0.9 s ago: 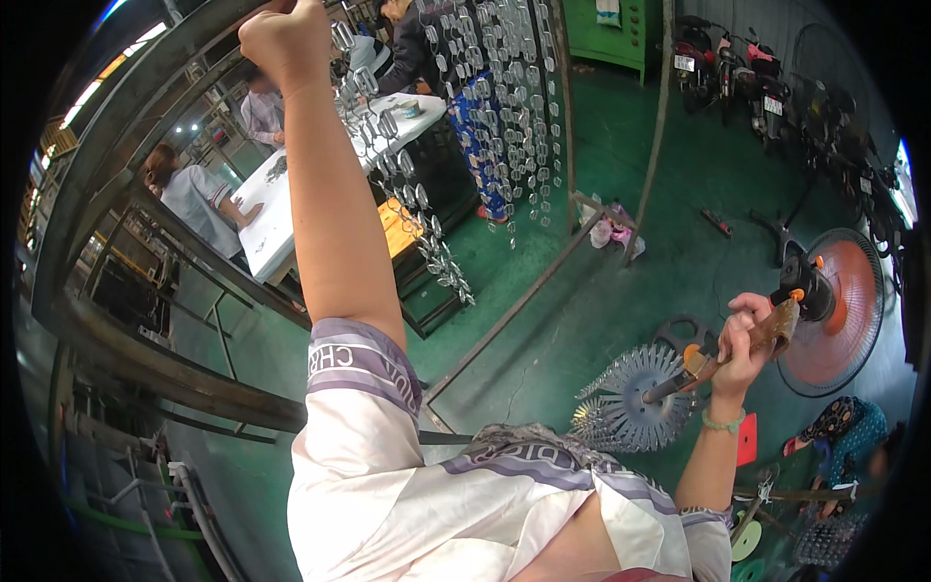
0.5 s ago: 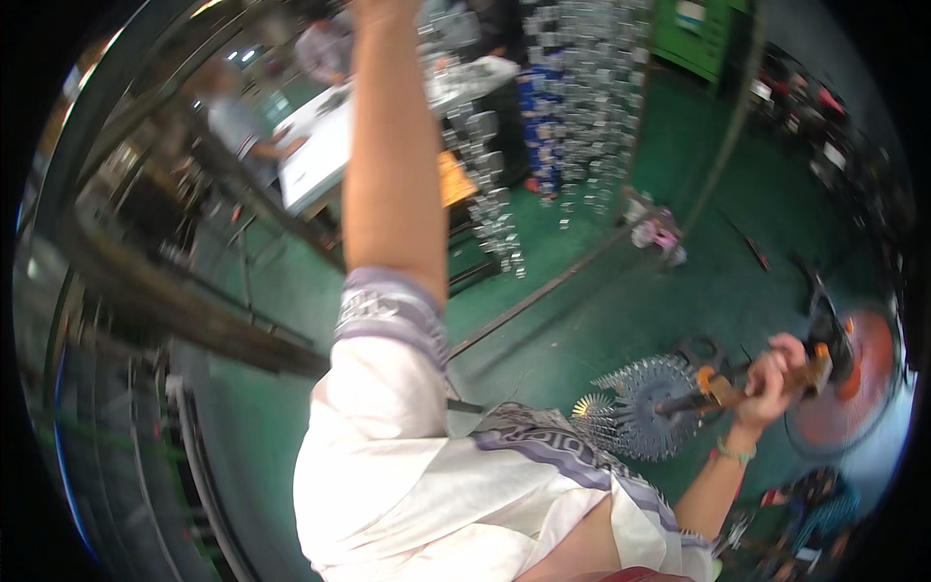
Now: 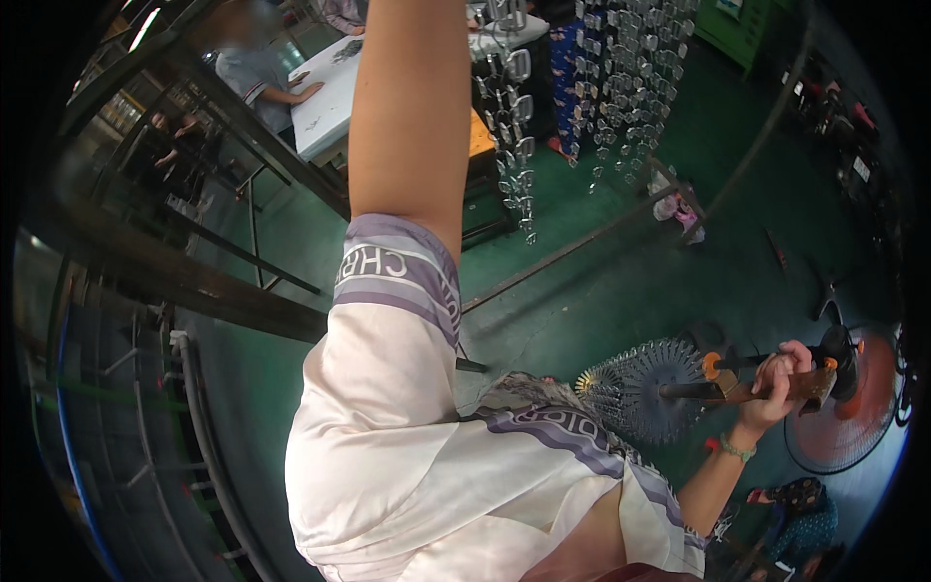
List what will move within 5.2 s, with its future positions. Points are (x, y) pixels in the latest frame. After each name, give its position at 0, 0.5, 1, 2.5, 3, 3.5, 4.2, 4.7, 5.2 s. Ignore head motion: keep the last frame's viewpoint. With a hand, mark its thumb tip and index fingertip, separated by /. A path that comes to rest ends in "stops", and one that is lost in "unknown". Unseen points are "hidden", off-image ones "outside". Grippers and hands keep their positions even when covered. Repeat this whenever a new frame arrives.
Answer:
string of silver metal buckles: (515, 131) (555, 165) (582, 327) hidden hidden hidden hidden hidden hidden
string of silver metal buckles: hidden hidden hidden hidden (502, 116) (517, 108) (551, 222) (603, 334) (600, 397)
right hand: (782, 364)/(785, 344) (779, 371)/(781, 348) (782, 379)/(782, 352) (780, 388)/(781, 368) (778, 378)/(779, 357) (782, 377)/(785, 352) (787, 383)/(789, 355) (786, 380)/(782, 347) (785, 385)/(780, 350)

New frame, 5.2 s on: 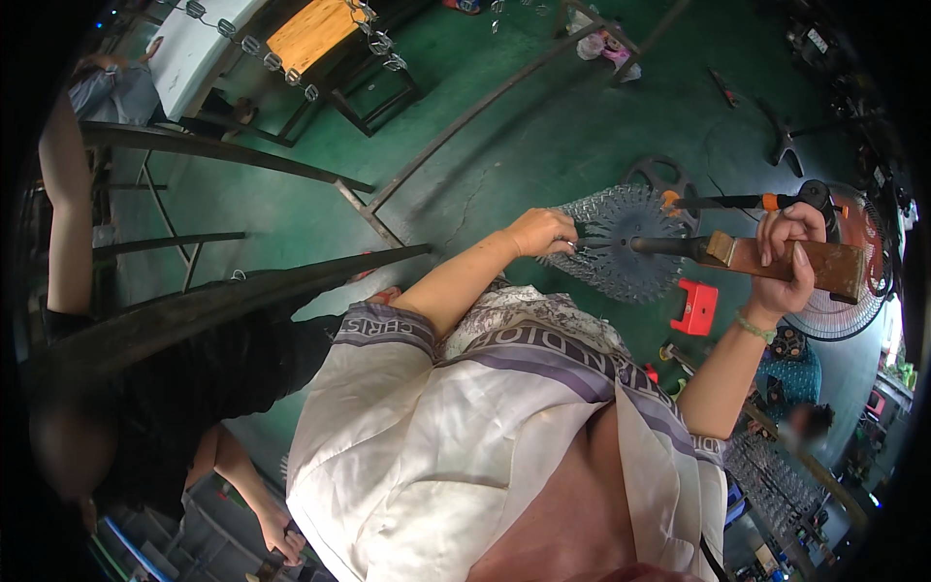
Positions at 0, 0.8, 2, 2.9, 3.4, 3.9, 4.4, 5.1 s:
round spoked metal rack with copper hook handle: (655, 244) (675, 252) (676, 263) (665, 251) (656, 242) (653, 237) (670, 242) (679, 260)
string of silver metal buckles: (371, 32) (371, 32) outside (538, 186) (553, 249) (561, 252) hidden hidden
left hand: (570, 253)/(569, 243) (574, 192)/(570, 180) unknown
right hand: (801, 254)/(789, 206) (789, 253)/(781, 215) (787, 238)/(781, 210) (800, 242)/(790, 201) (800, 247)/(789, 202) (802, 250)/(788, 200) (791, 245)/(782, 204) (784, 241)/(776, 212)

